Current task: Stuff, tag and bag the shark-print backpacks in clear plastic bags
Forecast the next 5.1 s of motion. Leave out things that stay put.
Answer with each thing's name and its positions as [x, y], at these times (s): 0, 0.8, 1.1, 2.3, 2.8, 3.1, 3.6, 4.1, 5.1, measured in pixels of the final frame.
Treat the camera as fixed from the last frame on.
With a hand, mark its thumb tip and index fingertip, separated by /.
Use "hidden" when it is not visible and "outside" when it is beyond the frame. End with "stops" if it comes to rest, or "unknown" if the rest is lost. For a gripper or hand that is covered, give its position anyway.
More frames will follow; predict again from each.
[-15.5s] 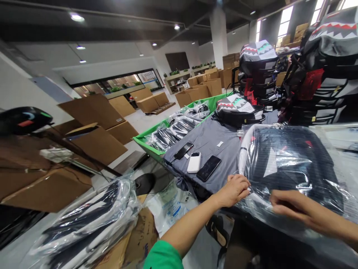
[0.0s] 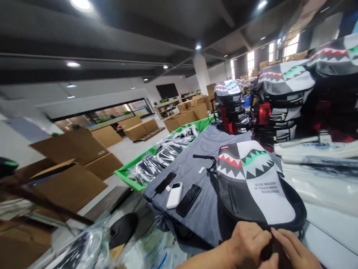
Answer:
shark-print backpack: [255, 187] [263, 209] [249, 189] [257, 196] [254, 191] [250, 191] [243, 188] [244, 192] [244, 192]
translucent white wrapping sheet: hidden hidden hidden hidden hidden hidden [348, 264] [349, 261] [356, 268]
left hand: [277, 250]/[272, 248] [261, 245]/[258, 252] [274, 253]/[279, 242] [278, 266]/[274, 266] [236, 252]/[235, 239] [227, 232]/[227, 242] [268, 259]/[262, 264] [273, 266]/[276, 263] outside

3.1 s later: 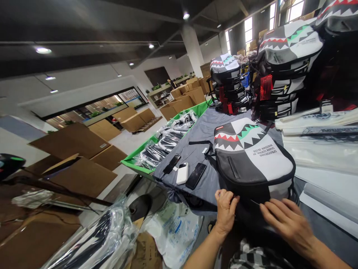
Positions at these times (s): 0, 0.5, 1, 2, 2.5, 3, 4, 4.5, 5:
shark-print backpack: [253, 161] [246, 158] [248, 161] stops
translucent white wrapping sheet: hidden [337, 205] [337, 206] [343, 209] [349, 186] [313, 246] [252, 218] [278, 222] [273, 211]
left hand: [233, 196]/[233, 203] [269, 209]/[264, 214] [273, 213]/[276, 212] outside/[354, 225] [347, 240]/[333, 215] [299, 230]/[308, 240] [247, 215]/[250, 211] [260, 217]/[260, 215] [268, 219]/[267, 212]
right hand: [276, 212]/[260, 208] [282, 201]/[270, 198] [324, 192]/[331, 196] [334, 211]/[343, 218] outside [315, 259]/[296, 238] [273, 210]/[254, 207] [299, 211]/[305, 213] [288, 199]/[287, 197]

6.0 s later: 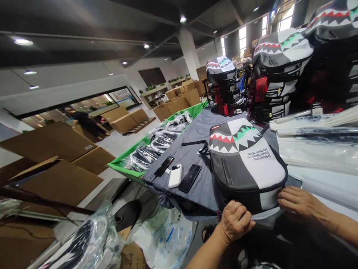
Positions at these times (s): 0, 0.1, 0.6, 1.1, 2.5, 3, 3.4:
shark-print backpack: [246, 163] [246, 163] [246, 151] [249, 152] [247, 161] stops
translucent white wrapping sheet: [266, 214] [267, 215] [261, 186] [265, 190] [266, 217] [268, 216] [271, 213]
left hand: [256, 223]/[250, 216] [258, 225]/[248, 218] [243, 195]/[235, 188] [247, 201]/[240, 197] [253, 216]/[247, 211] [255, 219]/[251, 216] [260, 225]/[250, 218]

